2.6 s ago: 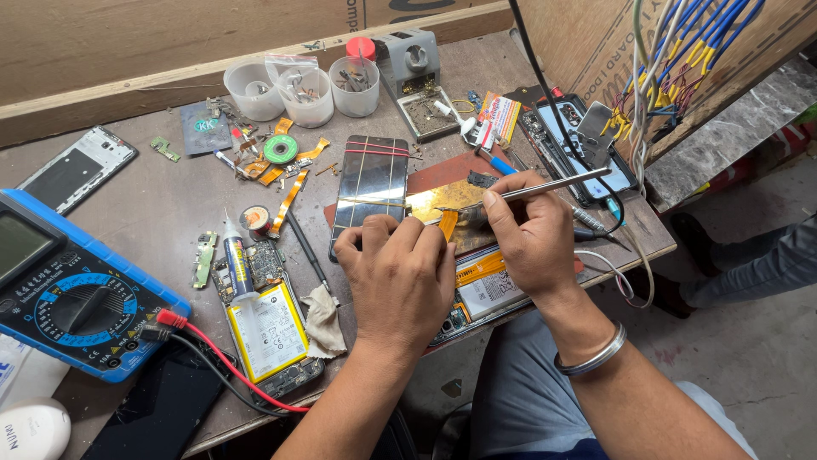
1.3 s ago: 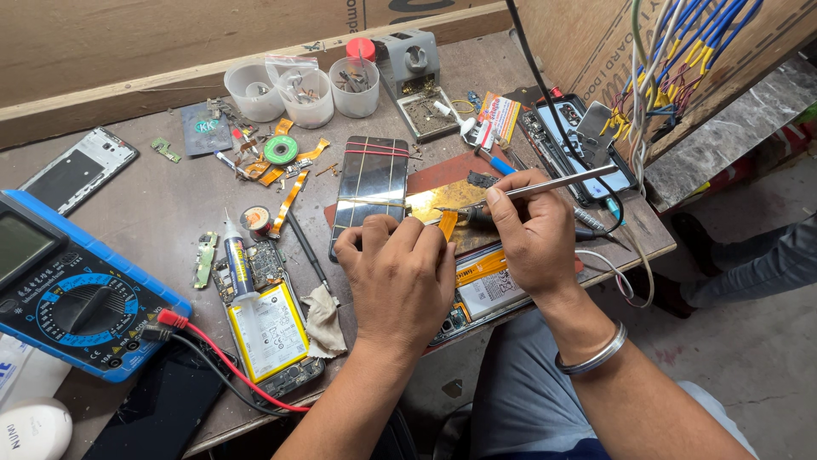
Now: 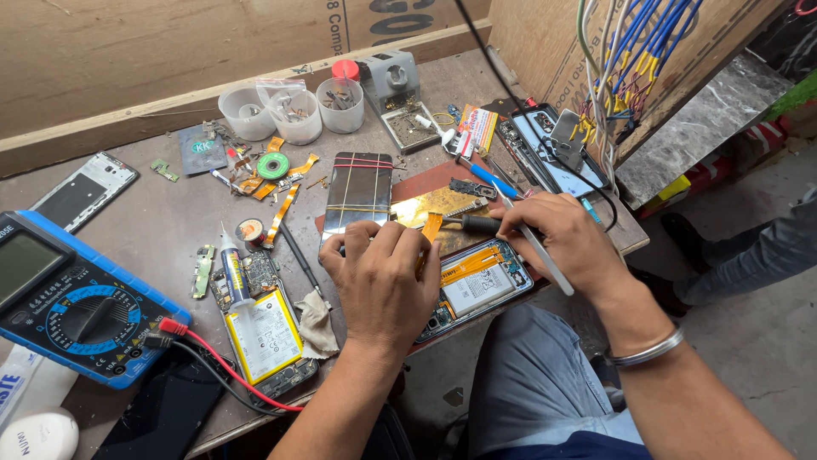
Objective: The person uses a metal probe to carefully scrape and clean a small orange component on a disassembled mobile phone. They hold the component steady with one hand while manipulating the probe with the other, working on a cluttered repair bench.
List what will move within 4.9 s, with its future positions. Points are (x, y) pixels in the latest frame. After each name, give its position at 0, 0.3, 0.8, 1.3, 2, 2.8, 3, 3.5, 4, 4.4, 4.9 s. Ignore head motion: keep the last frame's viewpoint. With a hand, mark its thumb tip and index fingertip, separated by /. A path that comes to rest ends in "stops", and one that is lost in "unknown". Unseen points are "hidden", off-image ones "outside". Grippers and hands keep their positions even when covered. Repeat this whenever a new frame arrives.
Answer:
metal tweezers probe: (536, 245) (544, 244) (533, 236) (543, 240) (541, 242) (530, 249) (528, 255) stops
orange flex cable component: (431, 229) (434, 231) (435, 232) (442, 247) (445, 249) stops
left hand: (435, 246)/(418, 254) (439, 247)/(420, 254) (439, 247)/(420, 256) (447, 262)/(431, 272) (451, 266)/(437, 266) (455, 265)/(439, 263) stops
right hand: (507, 241)/(509, 228) (514, 242)/(514, 228) (507, 237)/(509, 224) (513, 234)/(520, 223) (511, 229)/(519, 224) (495, 235)/(501, 227) (498, 244)/(496, 228) (496, 241)/(499, 228) (496, 242)/(503, 228) (491, 251)/(494, 238) (490, 251)/(489, 241)

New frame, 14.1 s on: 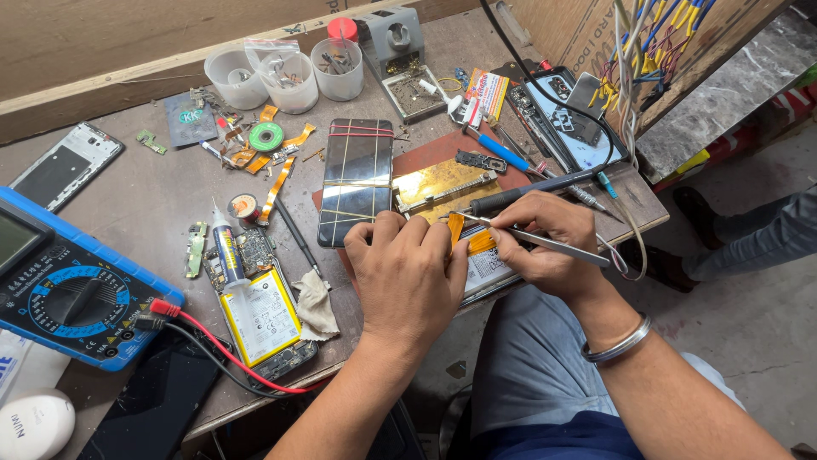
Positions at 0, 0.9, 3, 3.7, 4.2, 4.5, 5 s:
metal tweezers probe: (534, 239) (535, 220) hidden (532, 231) stops
right hand: (497, 230)/(500, 219) (501, 219)/(502, 199) unknown

